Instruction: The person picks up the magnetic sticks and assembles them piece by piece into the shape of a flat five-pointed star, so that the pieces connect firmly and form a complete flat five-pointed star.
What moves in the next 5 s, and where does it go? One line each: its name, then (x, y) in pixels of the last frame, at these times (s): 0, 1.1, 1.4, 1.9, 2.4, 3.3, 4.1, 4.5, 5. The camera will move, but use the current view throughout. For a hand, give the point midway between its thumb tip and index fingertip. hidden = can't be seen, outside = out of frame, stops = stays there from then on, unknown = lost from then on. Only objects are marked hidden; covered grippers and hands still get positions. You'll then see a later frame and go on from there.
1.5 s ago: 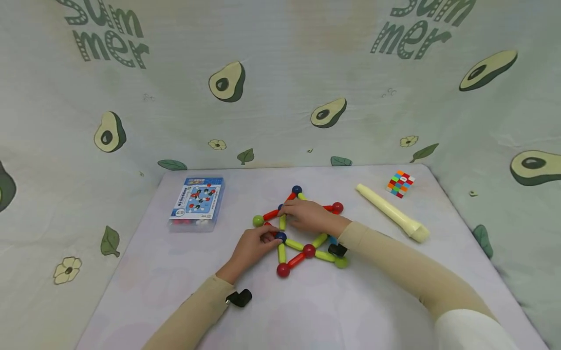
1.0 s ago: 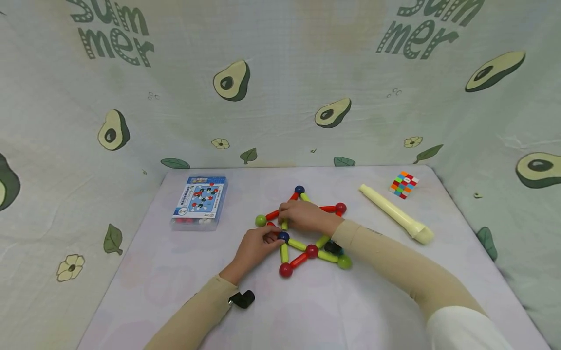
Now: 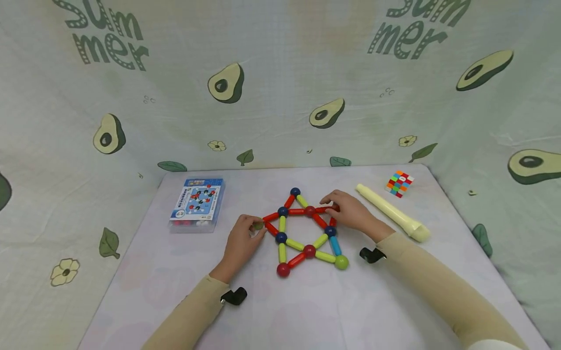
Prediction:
left hand: (266, 230) (287, 244) (287, 243) (257, 222) (255, 223) (255, 224) (255, 225) (256, 227) (258, 230)
right hand: (325, 210) (329, 235) (328, 236) (328, 236) (297, 228) (269, 229) (266, 231) (266, 234) (267, 236)

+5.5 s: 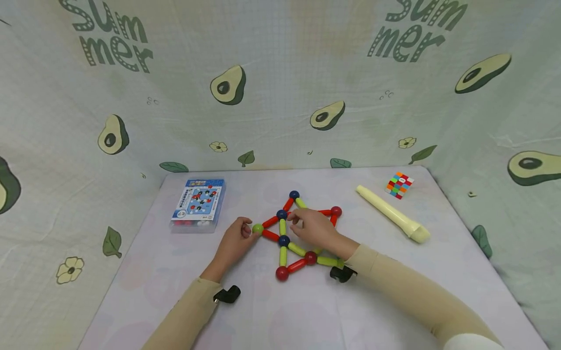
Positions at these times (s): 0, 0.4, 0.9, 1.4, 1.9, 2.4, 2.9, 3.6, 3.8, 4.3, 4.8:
left hand: (256, 231) (276, 244) (285, 248) (276, 239) (278, 240) (276, 230) (276, 210) (277, 212) stops
right hand: (291, 227) (322, 222) (341, 212) (334, 214) (332, 212) (326, 207) (304, 209) stops

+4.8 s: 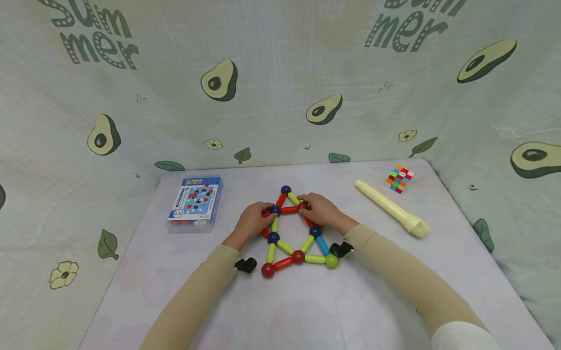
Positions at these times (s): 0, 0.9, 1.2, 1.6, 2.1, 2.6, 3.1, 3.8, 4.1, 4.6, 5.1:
left hand: (275, 213) (256, 219) (256, 228) (277, 245) (277, 234) (278, 234) (278, 233) (276, 235) (275, 242) (276, 249) (276, 247)
right hand: (300, 206) (321, 208) (330, 216) (322, 237) (318, 228) (318, 228) (317, 229) (321, 229) (327, 231) (320, 230) (319, 229)

